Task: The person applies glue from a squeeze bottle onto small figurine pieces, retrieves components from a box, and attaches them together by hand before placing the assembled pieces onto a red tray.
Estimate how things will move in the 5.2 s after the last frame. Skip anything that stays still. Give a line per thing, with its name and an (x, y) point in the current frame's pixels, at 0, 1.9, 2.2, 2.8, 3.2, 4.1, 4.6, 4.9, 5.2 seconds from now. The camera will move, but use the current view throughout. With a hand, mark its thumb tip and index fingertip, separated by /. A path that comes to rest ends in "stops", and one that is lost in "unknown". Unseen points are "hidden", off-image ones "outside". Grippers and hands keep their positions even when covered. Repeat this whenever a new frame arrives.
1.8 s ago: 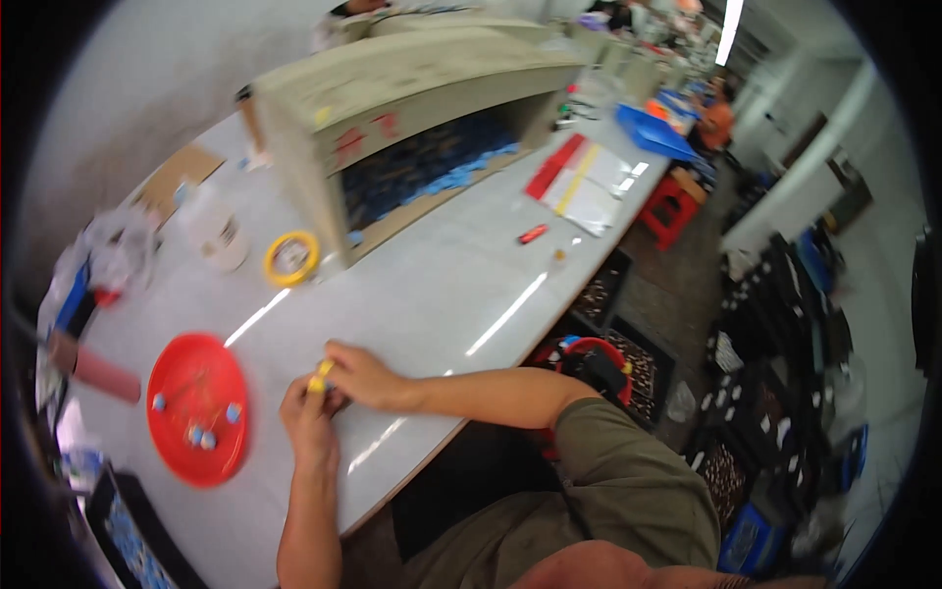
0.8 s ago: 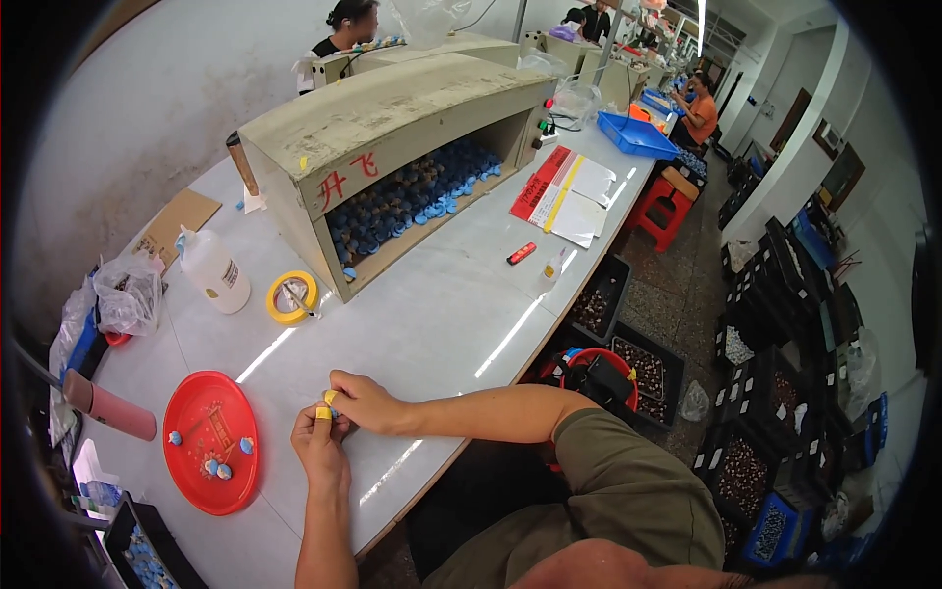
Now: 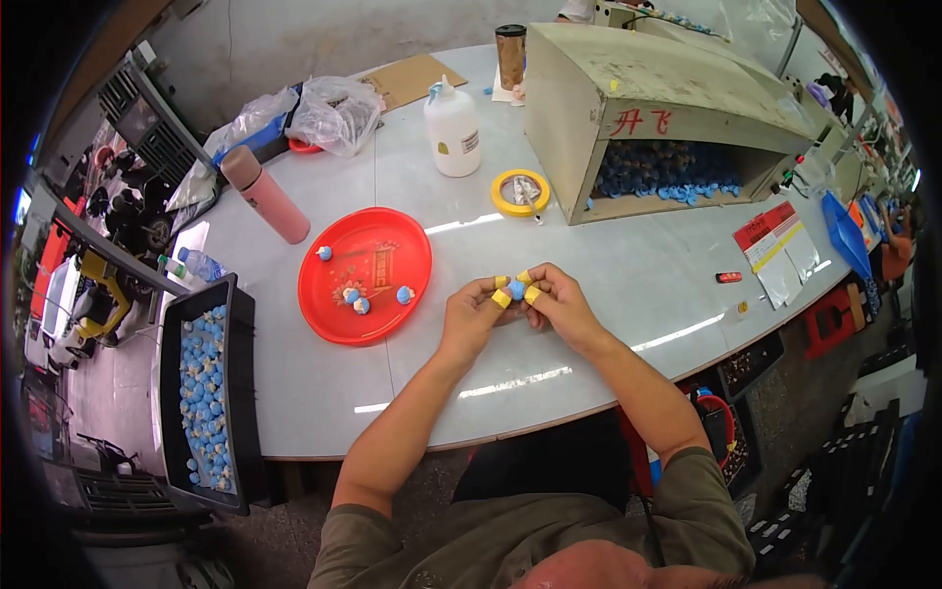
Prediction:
small translucent glue squeeze bottle: (748, 308) (748, 308) (748, 308) (748, 308) (748, 308) (748, 318) (690, 300) (565, 301) (589, 331)
blue and cream figurine head: (517, 290) (517, 296) (396, 252) hidden hidden hidden hidden hidden hidden
blue and cream figurine head: hidden hidden hidden hidden hidden (523, 314) (531, 322) (510, 323) (535, 329)
left hand: (507, 286)/(512, 283) (503, 286)/(514, 298) (392, 258)/(408, 245) (453, 272)/(476, 268) (468, 277)/(485, 273) (524, 311)/(527, 303) (529, 325)/(534, 317) (510, 324)/(516, 317) (533, 327)/(537, 322)
right hand: (527, 288)/(523, 283) (529, 288)/(528, 294) (551, 258)/(547, 260) (612, 186)/(614, 171) (609, 204)/(612, 182) (729, 308)/(756, 312) (670, 292)/(683, 279) (551, 311)/(555, 285) (574, 334)/(578, 316)

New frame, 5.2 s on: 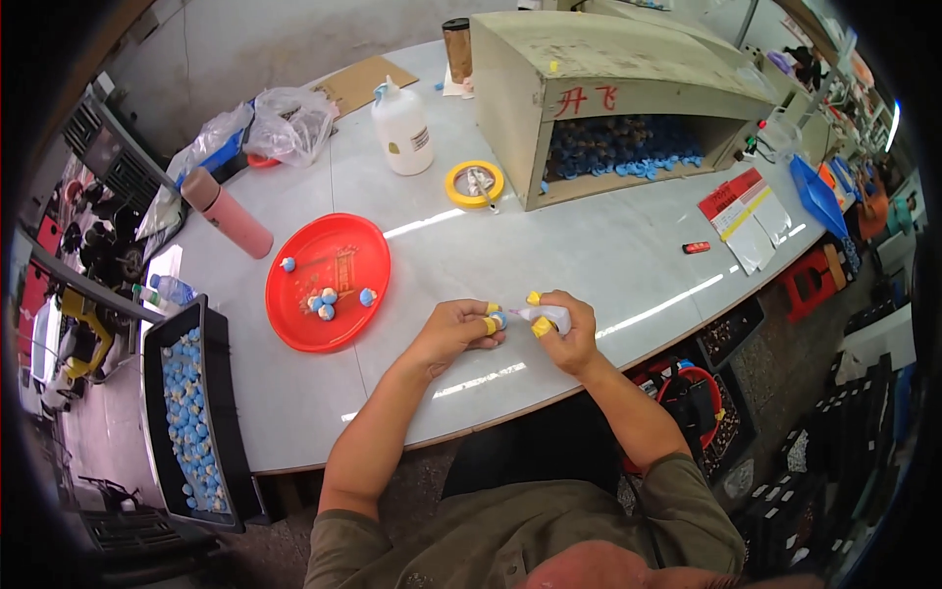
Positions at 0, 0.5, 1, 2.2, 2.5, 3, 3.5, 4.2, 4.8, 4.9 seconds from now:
small translucent glue squeeze bottle: (549, 317) (538, 326) (535, 333) (536, 339) (538, 337) (555, 322) (540, 327) (662, 275) (726, 257) (730, 261)
blue and cream figurine head: (499, 320) (504, 329) (499, 326) (499, 326) (499, 326) (500, 324) (501, 327) (482, 315) stops
right hand: (536, 321)/(538, 302) (528, 328)/(531, 313) (525, 335)/(530, 322) (524, 339)/(531, 326) (524, 336)/(531, 323) (542, 325)/(547, 312) (532, 328)/(534, 314) (650, 278)/(657, 264) (711, 251)/(727, 244) (681, 229)/(686, 216)

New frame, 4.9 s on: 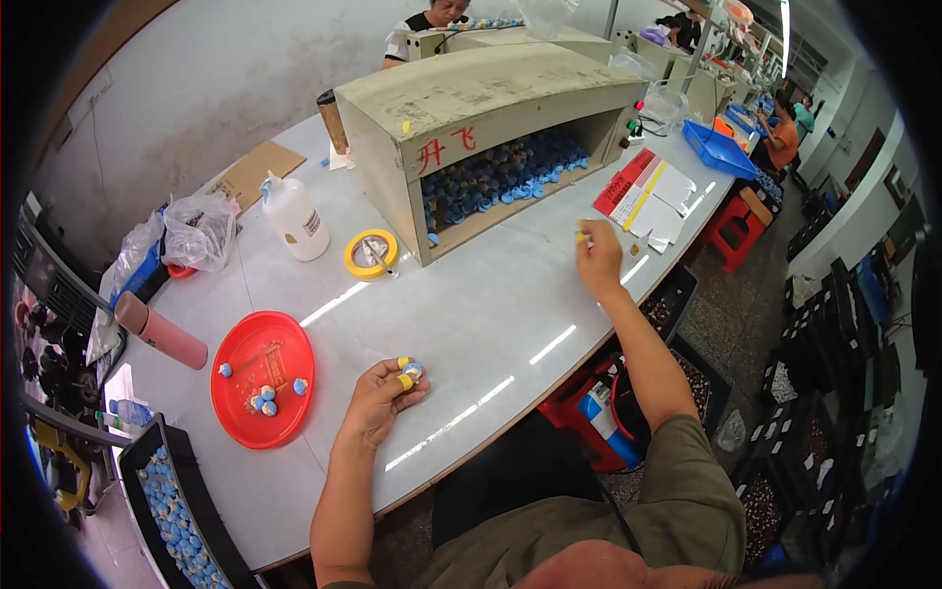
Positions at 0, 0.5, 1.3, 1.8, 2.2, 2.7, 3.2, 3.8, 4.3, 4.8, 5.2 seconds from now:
blue and cream figurine head: (412, 371) (411, 373) (399, 350) (403, 343) (408, 348) (411, 349) (410, 351) (409, 350) (404, 362) stops
left hand: (413, 373)/(415, 363) (413, 372)/(412, 362) (399, 351)/(394, 344) (394, 350)/(397, 342) (403, 352)/(403, 341) (406, 352)/(405, 343) (405, 352)/(405, 347) (397, 347)/(406, 348) (397, 353)/(402, 355) stops
right hand: (587, 237)/(588, 224) (525, 212)/(513, 199) (411, 350)/(403, 340) (416, 337)/(409, 324) (417, 345)/(411, 331) (422, 350)/(413, 335) (421, 350)/(414, 337) (412, 344)/(414, 343) (403, 346)/(415, 357) stops

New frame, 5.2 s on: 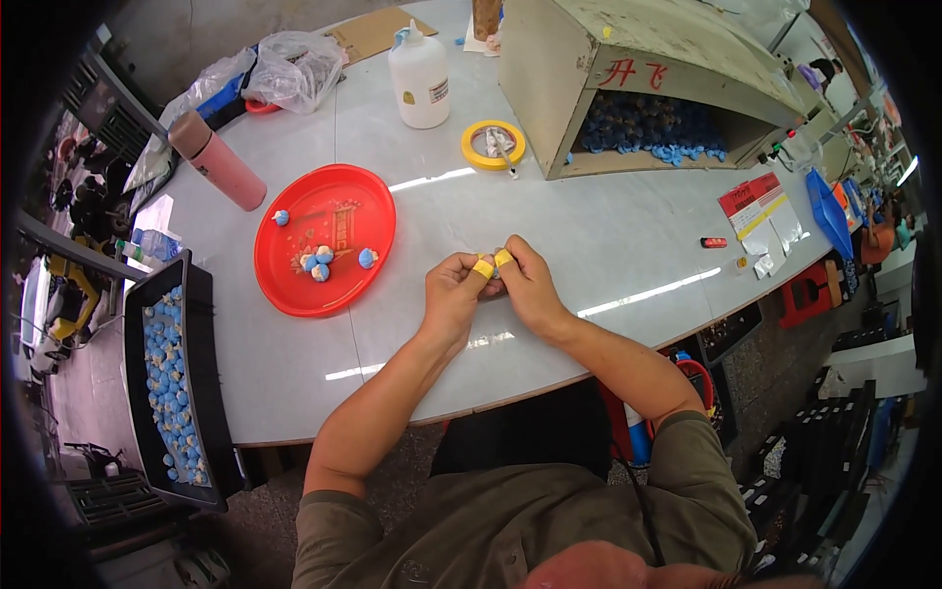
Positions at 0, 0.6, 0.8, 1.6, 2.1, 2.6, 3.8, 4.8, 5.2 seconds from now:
blue and cream figurine head: (493, 271) (483, 248) (489, 250) (490, 262) (491, 259) (489, 262) (489, 256) stops
left hand: (488, 256)/(494, 262) (479, 243)/(477, 239) (476, 243)/(477, 238) (483, 262)/(486, 258) (479, 257)/(484, 255) (484, 262)/(485, 259) (481, 259)/(487, 257) (483, 257)/(490, 254) (484, 254)/(488, 247)
right hand: (500, 253)/(509, 268) (499, 248)/(495, 244) (501, 245)/(496, 237) (500, 262)/(498, 258) (501, 255)/(494, 254) (504, 264)/(494, 261) (498, 256)/(494, 257) (498, 257)/(495, 254) (498, 253)/(492, 248)

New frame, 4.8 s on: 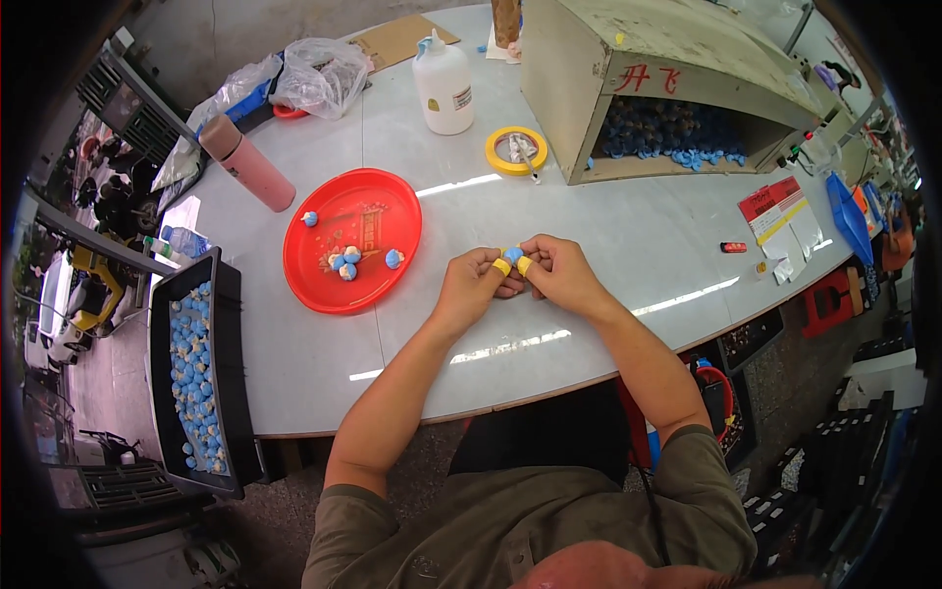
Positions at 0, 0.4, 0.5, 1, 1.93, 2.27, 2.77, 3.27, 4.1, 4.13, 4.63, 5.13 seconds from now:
blue and cream figurine head: (512, 256) (513, 253) (513, 253) (512, 255) (505, 248) (437, 204) (397, 248) (364, 288) stops
small blue figurine cap piece: (512, 255) (513, 251) (513, 251) (512, 254) (505, 246) (434, 205) (395, 249) (363, 290) stops
blue and cream figurine head: hidden hidden hidden hidden hidden hidden hidden hidden hidden hidden (655, 149) (641, 176)
left hand: (507, 259)/(513, 257) (507, 257)/(511, 250) (507, 255)/(511, 250) (510, 255)/(513, 257) (493, 246)/(508, 250) (440, 214)/(459, 205) (384, 225)/(406, 210) (441, 240)/(465, 233) (444, 234)/(465, 230) (446, 233)/(467, 229) (449, 232)/(469, 228) (471, 240)/(486, 237)
right hand: (521, 259)/(518, 257) (521, 256)/(515, 251) (522, 256)/(514, 250) (521, 254)/(517, 255) (532, 268)/(511, 240) (551, 231)/(542, 210) (580, 205)/(580, 192) (628, 136)/(630, 126) (622, 146)/(623, 145) (624, 148)/(625, 148) (652, 153)/(653, 140) (640, 182)/(638, 165)

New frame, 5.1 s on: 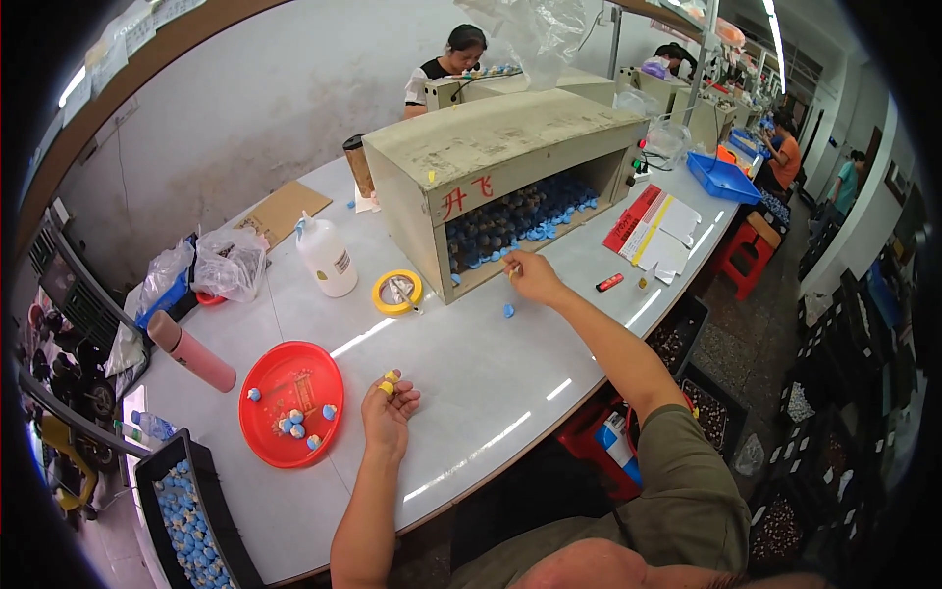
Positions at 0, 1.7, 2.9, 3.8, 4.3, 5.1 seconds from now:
small translucent glue squeeze bottle: (648, 281) (650, 287) (482, 398) (476, 406) stops
blue and cream figurine head: (511, 267) (435, 395) (449, 405) stops
left hand: (385, 380)/(398, 373) (436, 396)/(435, 385) (448, 410)/(451, 398) (455, 418)/(456, 405) (450, 410)/(450, 402) (449, 410)/(449, 402)
right hand: (511, 273)/(505, 259) (647, 294)/(669, 283) (480, 401)/(478, 385) (472, 409)/(473, 396) stops

